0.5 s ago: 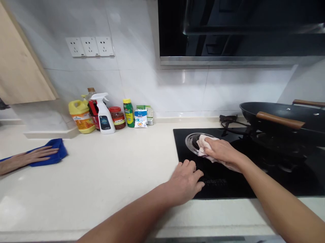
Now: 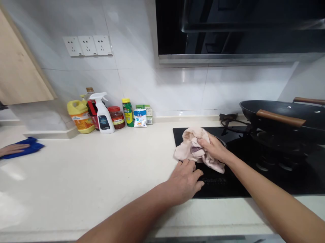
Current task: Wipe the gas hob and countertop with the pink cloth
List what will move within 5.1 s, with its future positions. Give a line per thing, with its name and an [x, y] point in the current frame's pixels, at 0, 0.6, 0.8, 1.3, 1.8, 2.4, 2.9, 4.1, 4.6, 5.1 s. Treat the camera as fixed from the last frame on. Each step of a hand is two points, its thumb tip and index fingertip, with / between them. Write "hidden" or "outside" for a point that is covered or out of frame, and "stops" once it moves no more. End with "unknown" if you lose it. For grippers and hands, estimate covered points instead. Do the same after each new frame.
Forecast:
pink cloth: [197, 150] [205, 147] [202, 160] [202, 160] [198, 148] [194, 156] [199, 159] [188, 154] stops
right hand: [198, 140]/[195, 136] [207, 141]/[205, 140] [200, 146]/[196, 148] [199, 152]/[197, 145] [200, 140]/[199, 133] [191, 152]/[189, 144] [195, 150]/[198, 147] [189, 154]/[186, 144] [189, 153]/[186, 145] [190, 154]/[188, 145]

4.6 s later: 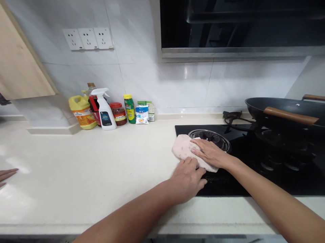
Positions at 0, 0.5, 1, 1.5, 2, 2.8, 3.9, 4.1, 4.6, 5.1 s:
pink cloth: [190, 151] [192, 151] [200, 156] [201, 157] [205, 158] [195, 149] [210, 161] [210, 162] [218, 162] [229, 155]
right hand: [192, 150]/[189, 142] [193, 151]/[191, 142] [196, 148]/[198, 145] [199, 144]/[196, 142] [200, 146]/[199, 145] [191, 144]/[193, 130] [205, 152]/[204, 146] [197, 153]/[200, 146] [210, 152]/[209, 148] [224, 144]/[223, 142]

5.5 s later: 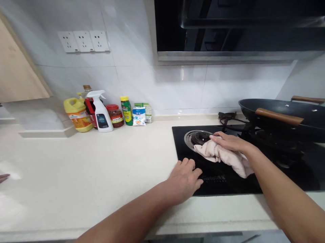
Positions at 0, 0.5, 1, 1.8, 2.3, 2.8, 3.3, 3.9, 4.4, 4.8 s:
pink cloth: [223, 155] [220, 150] [223, 146] [194, 130] [186, 142] [191, 146] [191, 148] [199, 166] [201, 171] [204, 173]
left hand: [203, 180]/[200, 176] [203, 181]/[199, 179] [203, 181]/[198, 179] [204, 182]/[198, 178] [203, 181]/[200, 177] [202, 180]/[203, 175] [199, 169]/[200, 160] [191, 169]/[192, 160] [193, 174]/[193, 168] [200, 176]/[202, 161]
right hand: [211, 136]/[214, 136] [202, 132]/[208, 131] [194, 129]/[199, 131] [181, 144]/[183, 143] [196, 152]/[200, 156] [201, 148]/[201, 143] [197, 160]/[197, 157] [200, 150]/[202, 155] [198, 145]/[201, 151] [196, 145]/[197, 152]

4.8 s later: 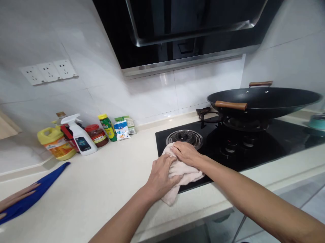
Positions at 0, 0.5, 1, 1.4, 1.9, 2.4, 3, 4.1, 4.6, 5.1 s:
pink cloth: [181, 172] [180, 167] [171, 160] [177, 171] [160, 162] [154, 162] [170, 187] [176, 159] [188, 183] [166, 169]
left hand: [177, 175]/[177, 161] [181, 170]/[176, 154] [170, 160]/[167, 154] [180, 174]/[179, 165] [161, 157]/[158, 151] [160, 157]/[155, 153] [176, 185]/[173, 177] [197, 155]/[188, 146] [205, 191]/[200, 170] [173, 166]/[170, 155]
right hand: [170, 148]/[174, 153] [182, 133]/[183, 140] [184, 133]/[185, 139] [183, 136]/[184, 143] [182, 140]/[183, 148] [181, 139]/[183, 147] [182, 137]/[184, 144] [191, 127]/[190, 134] [189, 132]/[189, 138] [187, 135]/[188, 141]

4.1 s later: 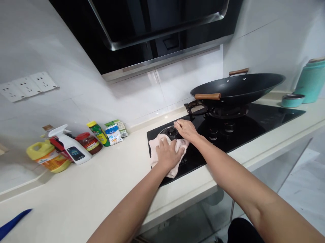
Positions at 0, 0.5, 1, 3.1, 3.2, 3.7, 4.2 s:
pink cloth: [166, 154] [175, 175] [157, 165] hidden [112, 191] [123, 201] [130, 175]
left hand: [183, 148]/[176, 141] [190, 179]/[186, 161] [163, 161]/[160, 152] unknown
right hand: [175, 123]/[176, 129] [175, 127]/[176, 133] [173, 130]/[175, 136] [169, 139]/[172, 144] [169, 140]/[172, 145] [168, 143]/[171, 148] [167, 142]/[170, 148]

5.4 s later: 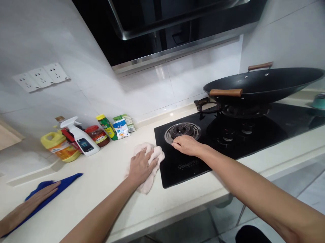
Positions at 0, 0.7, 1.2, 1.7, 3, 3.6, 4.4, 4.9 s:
pink cloth: [148, 165] [129, 155] [118, 171] [130, 182] [148, 184] [147, 183] [157, 171] [168, 176]
left hand: [155, 160]/[153, 151] [135, 150]/[133, 145] [123, 168]/[121, 161] [135, 176]/[135, 167] [154, 155]/[154, 156] [143, 153]/[146, 149] [139, 152]/[145, 156] [144, 156]/[148, 161]
right hand: [173, 144]/[178, 149] [176, 140]/[180, 146] [175, 142]/[179, 147] [174, 144]/[179, 149] [174, 143]/[181, 149] [151, 162]/[152, 158] [168, 169]/[168, 164] [154, 181]/[152, 164]

